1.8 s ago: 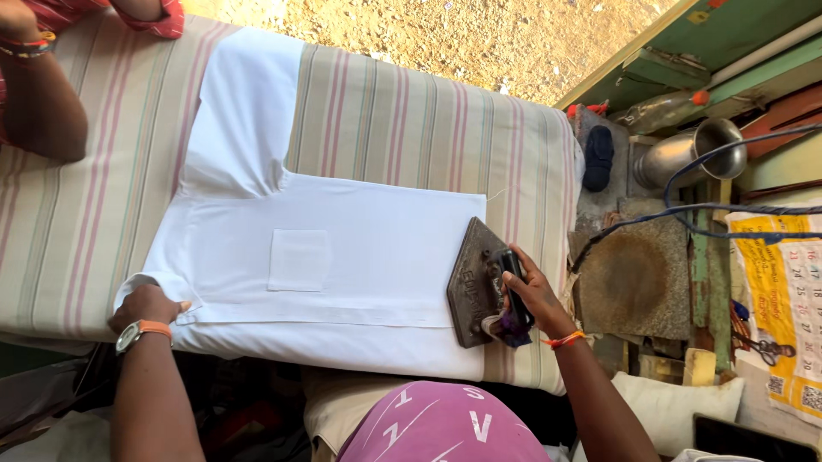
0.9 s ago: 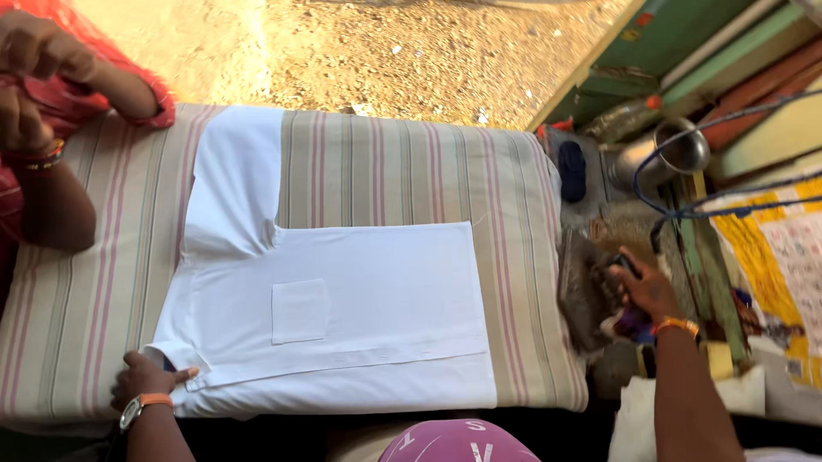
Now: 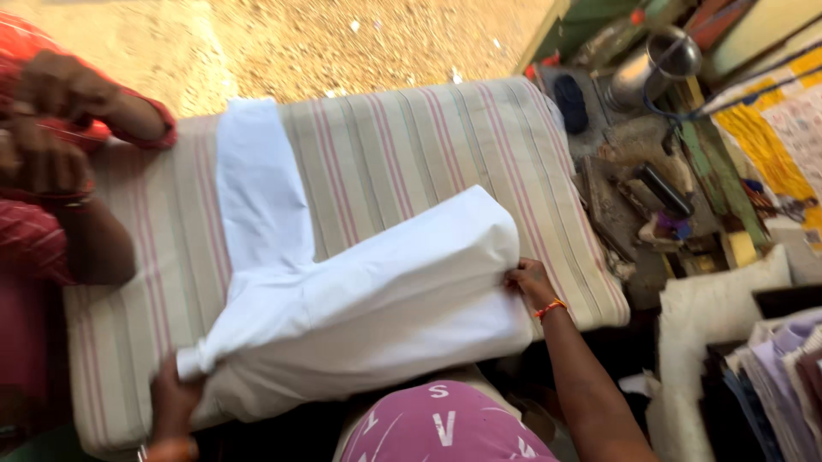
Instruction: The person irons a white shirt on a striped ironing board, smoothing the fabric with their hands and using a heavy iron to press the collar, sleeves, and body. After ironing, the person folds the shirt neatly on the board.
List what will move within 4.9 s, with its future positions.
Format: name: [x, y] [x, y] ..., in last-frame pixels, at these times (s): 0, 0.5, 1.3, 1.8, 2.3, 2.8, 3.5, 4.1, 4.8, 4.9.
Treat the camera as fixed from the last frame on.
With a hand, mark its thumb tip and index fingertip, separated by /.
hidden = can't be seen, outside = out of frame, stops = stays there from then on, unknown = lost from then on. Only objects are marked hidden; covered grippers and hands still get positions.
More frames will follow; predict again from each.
white shirt: [353, 308] [306, 2] [355, 228] [353, 214] [373, 225] [363, 226] [368, 242] [363, 239] [357, 243] [356, 246]
left hand: [215, 358]/[192, 347] outside [232, 315]/[240, 307] [252, 158]/[253, 156] [286, 140]/[274, 143] [253, 208]/[247, 208] [280, 293]/[282, 289] [263, 319]/[269, 295] [252, 327]/[236, 311] [244, 339]/[230, 324]
right hand: [506, 272]/[504, 268] [543, 144]/[553, 137] [514, 250]/[508, 243] [513, 246]/[504, 242] [522, 240]/[512, 234] [502, 242]/[511, 248] [503, 252]/[519, 255] [508, 260]/[527, 271] [509, 245]/[520, 254] [513, 248]/[522, 257]

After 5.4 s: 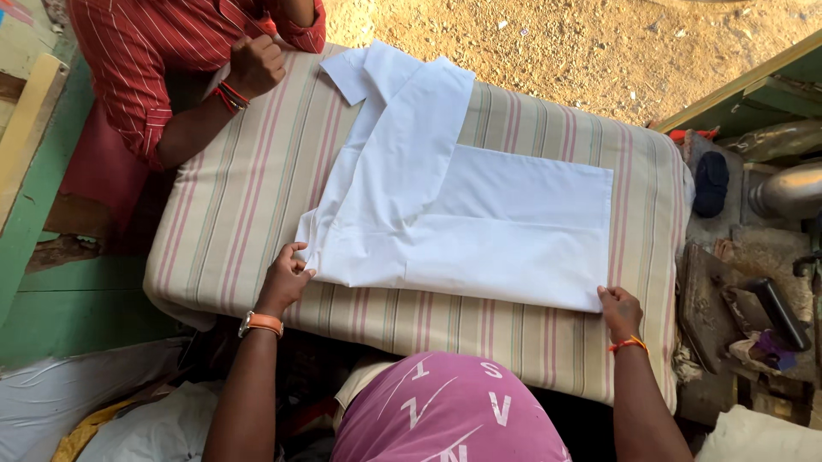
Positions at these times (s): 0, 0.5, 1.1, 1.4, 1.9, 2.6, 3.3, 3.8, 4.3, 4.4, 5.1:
white shirt: [443, 212] [443, 214] [454, 219] [436, 210] [440, 203] [429, 181] [448, 219] [448, 211] [444, 203] [441, 199] [464, 197]
left hand: [310, 273]/[302, 250] [307, 273]/[297, 247] [291, 265]/[292, 247] [431, 282]/[434, 251] [449, 276]/[459, 237] [447, 264]/[453, 229] [397, 300]/[398, 279] [326, 285]/[327, 274] [316, 270]/[294, 245] [326, 270]/[290, 241] [312, 221]/[317, 235]
right hand: [599, 285]/[601, 292] [594, 288]/[597, 281] [462, 291]/[471, 258] [438, 286]/[445, 254] [570, 208]/[585, 197] [494, 49]/[488, 71] [548, 233]/[545, 223] [458, 216]/[445, 201] [439, 208]/[439, 182] [428, 245]/[423, 206] [416, 270]/[409, 216]

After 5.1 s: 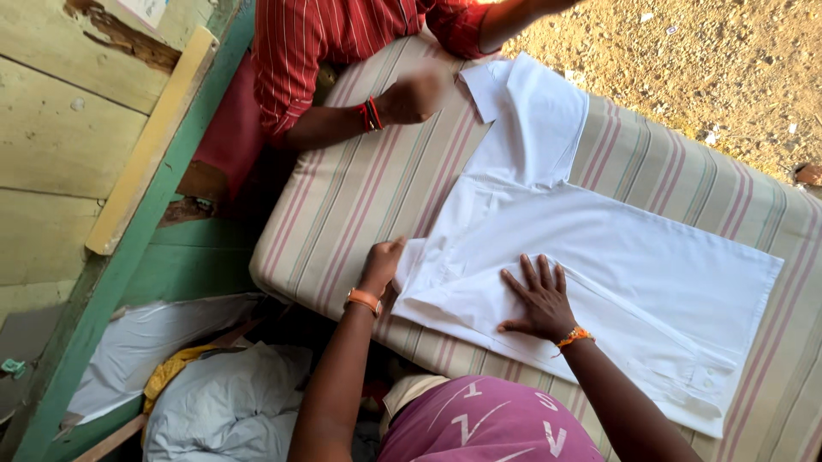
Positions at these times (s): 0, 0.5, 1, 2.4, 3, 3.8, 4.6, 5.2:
white shirt: [572, 269] [573, 258] [554, 266] [545, 308] [549, 313] [532, 311] [534, 325] [553, 332]
left hand: [401, 241]/[400, 254] [395, 225]/[393, 242] [446, 192]/[437, 186] [567, 391]/[583, 352] [528, 244]/[527, 242] [431, 336]/[425, 333] [430, 261]/[433, 255] [519, 304]/[524, 308]
right hand: [497, 331]/[505, 272] [493, 323]/[501, 269] [681, 252]/[674, 232] [608, 330]/[637, 309] [661, 397]/[676, 387] [581, 325]/[583, 319] [589, 452]/[583, 420] outside

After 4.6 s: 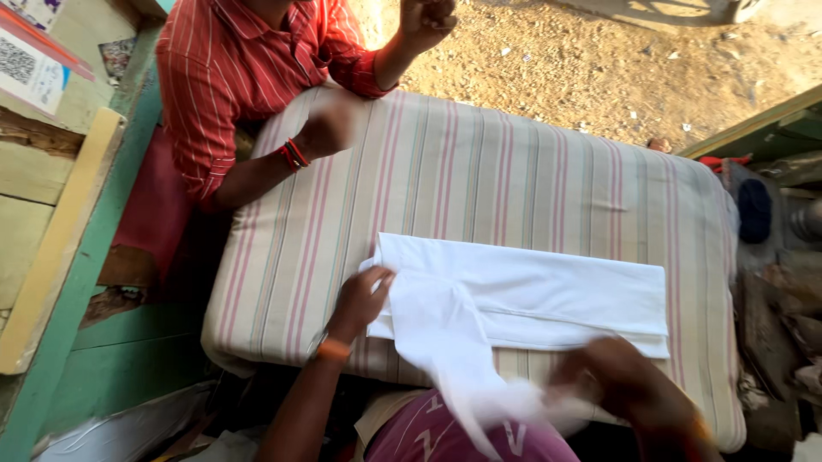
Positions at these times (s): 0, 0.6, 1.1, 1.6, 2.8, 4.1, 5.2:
white shirt: [501, 302] [521, 309] [509, 302] [506, 299] [494, 297] [531, 294] [445, 294]
left hand: [392, 281]/[393, 276] [484, 298]/[491, 301] [408, 228]/[396, 245] [454, 237]/[445, 240] [476, 286]/[460, 247] [524, 322]/[533, 249] [534, 318]/[551, 316]
right hand: [582, 387]/[568, 363] [674, 412]/[681, 409] [647, 313]/[659, 315] [493, 337]/[489, 341] [486, 279]/[504, 253] [674, 297]/[663, 281] [459, 264]/[449, 235]

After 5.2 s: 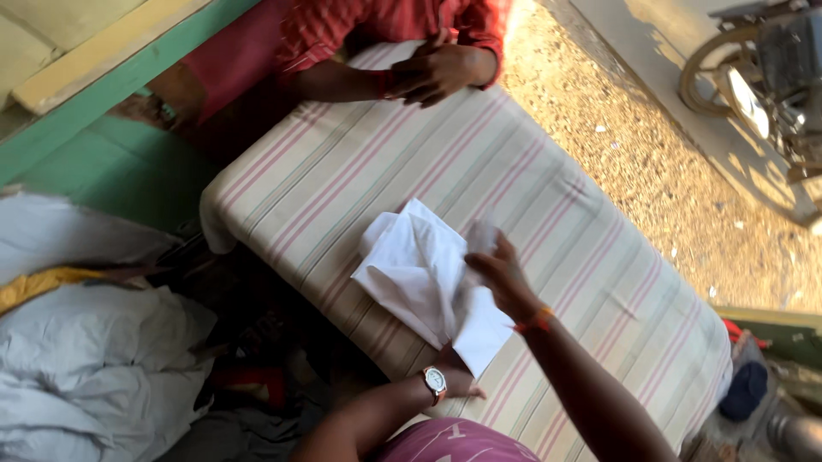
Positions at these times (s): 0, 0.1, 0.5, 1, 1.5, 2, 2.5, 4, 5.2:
white shirt: [430, 282] [437, 291] [437, 283] [434, 276] [439, 286] [452, 281] [511, 317] [499, 327] [496, 312]
left hand: [485, 358]/[499, 368] [492, 386]/[481, 379] [475, 400]/[473, 369] [499, 372]/[497, 351] [435, 263]/[427, 225] [445, 327]/[428, 285] [428, 228]/[454, 232] [504, 270]/[503, 271] [478, 288]/[474, 277]
right hand: [468, 257]/[473, 232] [431, 239]/[443, 214] [501, 288]/[516, 253] [472, 323]/[493, 291] [500, 310]/[520, 290] [509, 315]/[507, 316] [510, 415]/[507, 411] [493, 396]/[497, 397] [452, 388]/[470, 355]

